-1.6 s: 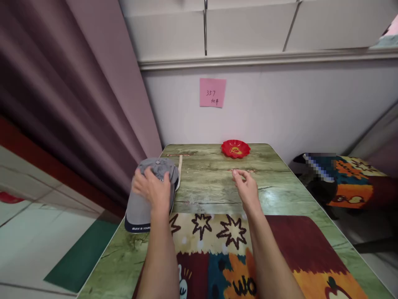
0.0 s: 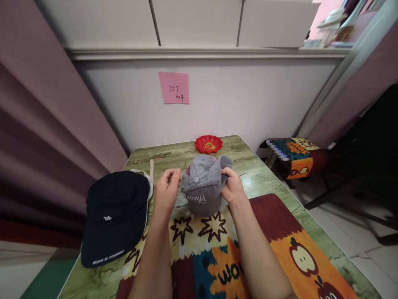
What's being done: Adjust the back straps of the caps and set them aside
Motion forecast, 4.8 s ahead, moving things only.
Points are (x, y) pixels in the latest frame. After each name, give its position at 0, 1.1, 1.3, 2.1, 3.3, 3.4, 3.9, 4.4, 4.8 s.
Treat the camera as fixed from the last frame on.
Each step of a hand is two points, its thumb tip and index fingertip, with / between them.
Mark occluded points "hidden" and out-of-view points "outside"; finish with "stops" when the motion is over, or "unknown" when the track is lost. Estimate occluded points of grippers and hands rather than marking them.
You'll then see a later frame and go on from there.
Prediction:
gray baseball cap: (204, 184) (191, 180) (193, 179) (194, 194) (195, 201) (197, 205) (197, 207) (195, 211) (197, 214)
left hand: (179, 170)/(181, 174) (170, 183)/(176, 174) (187, 179)/(190, 175) (191, 210)/(194, 207) (189, 199)/(188, 199) (192, 199)/(191, 199) (201, 207)/(202, 201) (199, 213)/(200, 205) (196, 212)/(195, 201)
right hand: (219, 171)/(216, 163) (208, 188)/(203, 177) (208, 174)/(206, 172) (213, 198)/(211, 202) (208, 198)/(209, 204) (208, 198)/(210, 203) (201, 205)/(209, 211) (201, 207)/(207, 215) (209, 202)/(212, 213)

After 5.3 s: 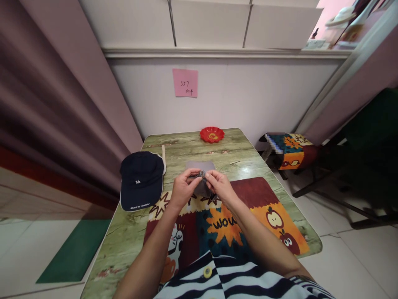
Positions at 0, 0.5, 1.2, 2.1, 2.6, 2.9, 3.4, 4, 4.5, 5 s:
left hand: (202, 178)/(202, 172) (203, 180)/(203, 175) (201, 182)/(200, 174) (201, 183)/(200, 177) (201, 185)/(201, 178) (202, 184)/(201, 178) (199, 176)/(200, 174) (200, 175)/(197, 177) (199, 175)/(194, 178) (195, 174)/(191, 176)
right hand: (206, 173)/(207, 180) (205, 174)/(206, 180) (203, 177)/(205, 182) (205, 175)/(206, 177) (204, 177)/(205, 178) (203, 176)/(205, 178) (206, 171)/(205, 174) (196, 182)/(197, 173) (197, 180)/(197, 175) (199, 181)/(199, 175)

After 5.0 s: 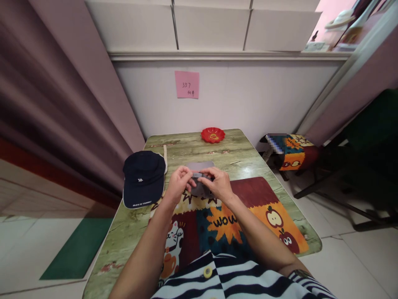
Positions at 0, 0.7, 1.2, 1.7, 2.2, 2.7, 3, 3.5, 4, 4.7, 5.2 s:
right hand: (199, 179)/(200, 174) (210, 179)/(208, 178) (204, 180)/(204, 177) (198, 175)/(197, 175) (201, 174)/(195, 172) (201, 168)/(202, 171) (202, 169)/(205, 172) (204, 170)/(206, 172) (203, 170)/(204, 172) (203, 171)/(202, 174) (202, 171)/(203, 170)

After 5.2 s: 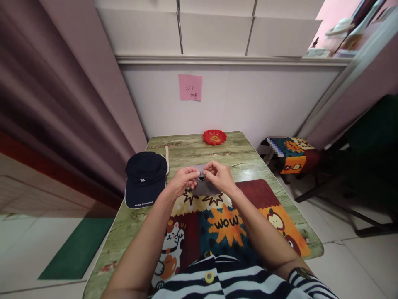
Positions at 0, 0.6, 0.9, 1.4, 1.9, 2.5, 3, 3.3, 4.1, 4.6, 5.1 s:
left hand: (202, 174)/(199, 175) (203, 178)/(201, 174) (202, 180)/(202, 174) (202, 175)/(198, 174) (200, 175)/(196, 176) (196, 176)/(193, 179) (195, 178)/(191, 179) (200, 179)/(197, 181) (199, 184)/(198, 182) (202, 185)/(196, 186) (202, 189)/(196, 188)
right hand: (204, 172)/(205, 172) (202, 173)/(207, 173) (203, 172)/(206, 172) (202, 172)/(205, 172) (196, 183)/(195, 171) (199, 180)/(198, 174) (198, 180)/(198, 175) (200, 184)/(199, 173) (204, 181)/(205, 184) (199, 189)/(199, 183) (203, 193)/(201, 180)

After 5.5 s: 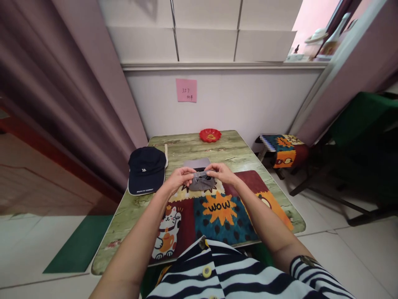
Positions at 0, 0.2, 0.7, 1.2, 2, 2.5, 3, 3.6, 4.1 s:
left hand: (196, 176)/(195, 173) (194, 176)/(194, 174) (192, 175)/(191, 171) (194, 175)/(189, 173) (194, 177)/(189, 177) (192, 177)/(188, 178) (190, 179)/(186, 176) (193, 186)/(191, 182) (196, 188)/(194, 189)
right hand: (207, 174)/(205, 173) (208, 172)/(204, 172) (200, 175)/(198, 170) (194, 177)/(192, 171) (194, 180)/(192, 173) (193, 180)/(192, 176) (198, 184)/(198, 172) (197, 189)/(198, 181) (196, 191)/(196, 186)

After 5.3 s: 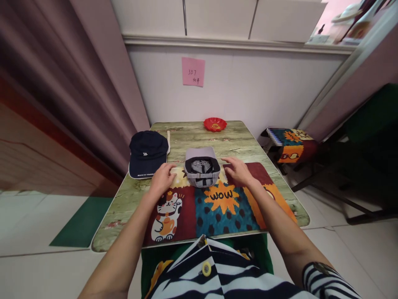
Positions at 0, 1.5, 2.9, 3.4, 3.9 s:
gray baseball cap: (202, 168) (203, 185) (202, 177) stops
left hand: (175, 173)/(177, 168) (186, 167)/(189, 160) (200, 171)/(199, 164) (176, 176)/(172, 169) (178, 177)/(176, 172)
right hand: (227, 168)/(221, 159) (217, 163)/(214, 160) (201, 171)/(202, 164) (223, 186)/(224, 199) (209, 187)/(209, 187)

